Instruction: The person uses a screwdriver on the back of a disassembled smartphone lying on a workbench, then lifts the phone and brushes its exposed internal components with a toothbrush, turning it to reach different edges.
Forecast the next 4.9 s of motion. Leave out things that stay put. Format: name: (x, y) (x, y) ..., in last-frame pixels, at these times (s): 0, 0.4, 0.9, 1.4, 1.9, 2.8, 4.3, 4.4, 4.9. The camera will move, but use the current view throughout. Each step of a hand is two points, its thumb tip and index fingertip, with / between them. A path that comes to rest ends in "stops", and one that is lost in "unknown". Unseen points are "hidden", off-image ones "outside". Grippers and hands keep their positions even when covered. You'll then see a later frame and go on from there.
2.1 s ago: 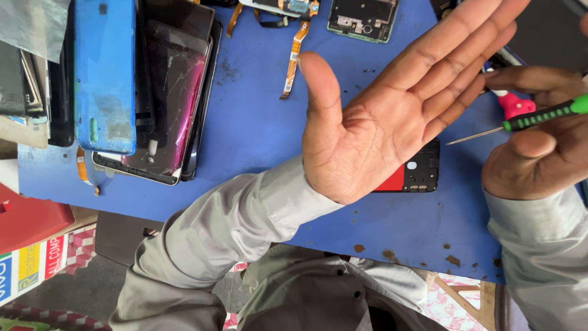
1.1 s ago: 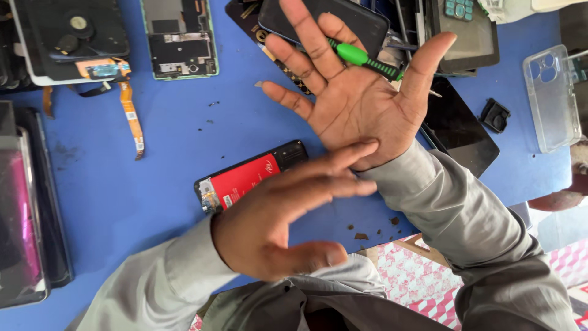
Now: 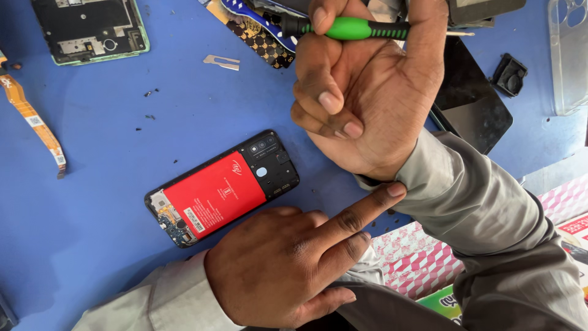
green and black screwdriver: (375, 29) (382, 32) (377, 38) (370, 38) (368, 40) (366, 47) (259, 219) (253, 223) (276, 215)
left hand: (343, 300)/(353, 245) (344, 287)/(345, 239) (346, 229)/(319, 227) (330, 214)/(275, 234) (336, 222)/(282, 238) (334, 216)/(365, 180) outside/(123, 159) outside/(134, 164) outside/(114, 173)
right hand: outside/(329, 39) outside/(329, 44) outside/(323, 48) outside/(325, 48) outside/(322, 50) outside/(317, 57) (241, 222)/(189, 251) (234, 229)/(183, 263) (239, 215)/(216, 231)

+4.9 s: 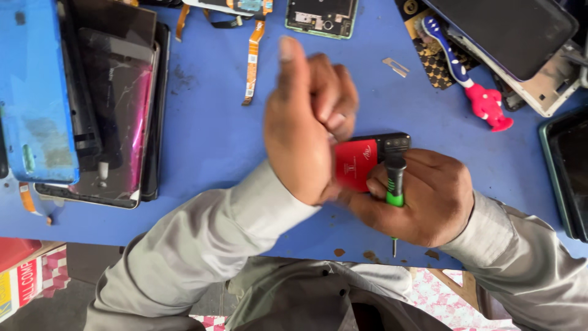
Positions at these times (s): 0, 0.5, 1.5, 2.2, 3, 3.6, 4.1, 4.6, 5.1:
green and black screwdriver: (395, 202) (529, 127) (482, 81) (482, 83) (456, 119) (465, 127) (487, 126) (537, 100) (498, 96)
left hand: (279, 46)/(314, 113) (308, 5)/(292, 27) (249, 32)/(231, 44) (224, 116)/(211, 123) (327, 287)/(323, 283) (351, 268)/(346, 255) (333, 271)/(337, 263) (347, 236)/(350, 229) (353, 218)/(358, 213)
right hand: (355, 192)/(342, 193) (531, 86)/(535, 57) (491, 66)/(553, 10) (468, 98)/(496, 71) (468, 128)/(493, 119) (456, 132)/(482, 133) (466, 140)/(480, 142) (510, 115)/(512, 103) (486, 79)/(508, 67)

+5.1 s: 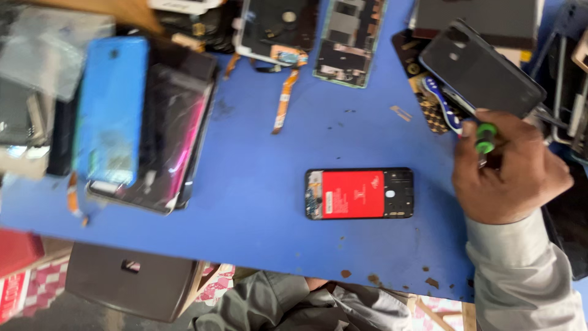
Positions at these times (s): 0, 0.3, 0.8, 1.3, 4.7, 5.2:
green and black screwdriver: (484, 143) (489, 134) (495, 123) (503, 115) hidden hidden
left hand: (356, 247)/(361, 243) (359, 248)/(363, 244) (349, 251)/(353, 246) (354, 247)/(357, 241) (277, 278)/(269, 277) (273, 280)/(271, 268)
right hand: (474, 128)/(491, 121) (471, 119)/(492, 113) (482, 113)/(495, 112) (491, 110)/(502, 117) unknown

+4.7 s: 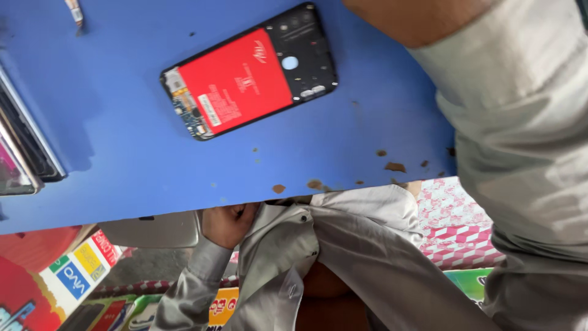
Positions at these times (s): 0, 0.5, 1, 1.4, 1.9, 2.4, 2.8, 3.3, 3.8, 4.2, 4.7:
left hand: (257, 195)/(250, 197) (255, 198)/(248, 188) (257, 191)/(245, 209) (259, 189)/(245, 210) (256, 188)/(242, 214) (257, 187)/(239, 215) (257, 187)/(239, 215) (258, 187)/(239, 216) (258, 189)/(241, 216) (265, 220)/(243, 229) outside

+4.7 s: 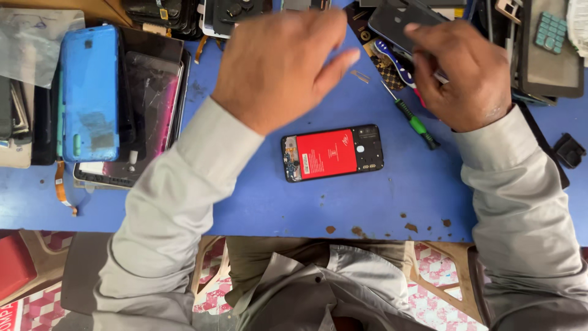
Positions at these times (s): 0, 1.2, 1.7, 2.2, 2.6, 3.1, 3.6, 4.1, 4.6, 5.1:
opened smartphone with red battery: (332, 153) (344, 156) (351, 149) (352, 154) (351, 155) (351, 151) (363, 123) (370, 100) (380, 110) (400, 104)
green and black screwdriver: (410, 117) (410, 104) (439, 76) (442, 61) (436, 57) (457, 65) (430, 68) (437, 78) (459, 60) (480, 45)
left hand: (352, 55)/(324, 39) (364, 169)/(335, 132) (363, 172)/(336, 131) (354, 184)/(348, 129) (348, 173)/(344, 129) (349, 169)/(346, 123) (359, 144)/(366, 86) (377, 123)/(366, 54) (377, 119)/(371, 79) (388, 119)/(394, 68)
right hand: (422, 54)/(414, 35) (396, 109)/(411, 97) (434, 80)/(457, 73) (442, 70)/(443, 72) (431, 64)/(460, 50) (439, 68)/(453, 59) (398, 92)/(403, 72) (395, 97)/(407, 58) (421, 80)/(423, 64) (444, 72)/(448, 58)

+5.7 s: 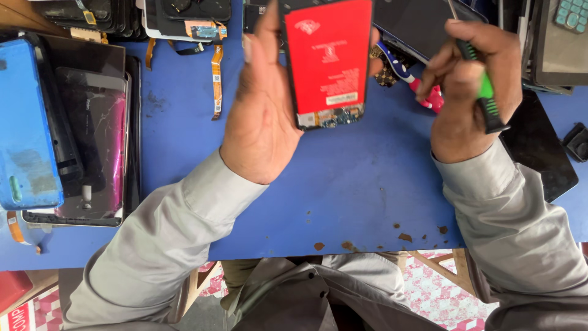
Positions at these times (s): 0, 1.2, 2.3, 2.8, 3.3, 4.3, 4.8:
opened smartphone with red battery: (326, 41) (289, 37) (296, 31) (276, 22) (278, 19) (288, 22) (284, 23)
green and black screwdriver: (476, 69) (352, 57) (348, 72) stops
blue and pink toothbrush: (410, 80) (410, 80) (383, 89) (353, 103) (332, 122) (329, 125) (354, 104)
left hand: (238, 48)/(303, 9) (192, 36)/(256, 4) (245, 31)/outside (224, 28)/outside (208, 22)/(273, 0) (214, 29)/(285, 7) (205, 21)/(283, 3)
right hand: (462, 75)/(463, 33) (376, 82)/(393, 78) (393, 88)/(417, 75) (377, 93)/(375, 85) (360, 121)/(357, 104) (358, 120)/(353, 104) (381, 94)/(380, 76)

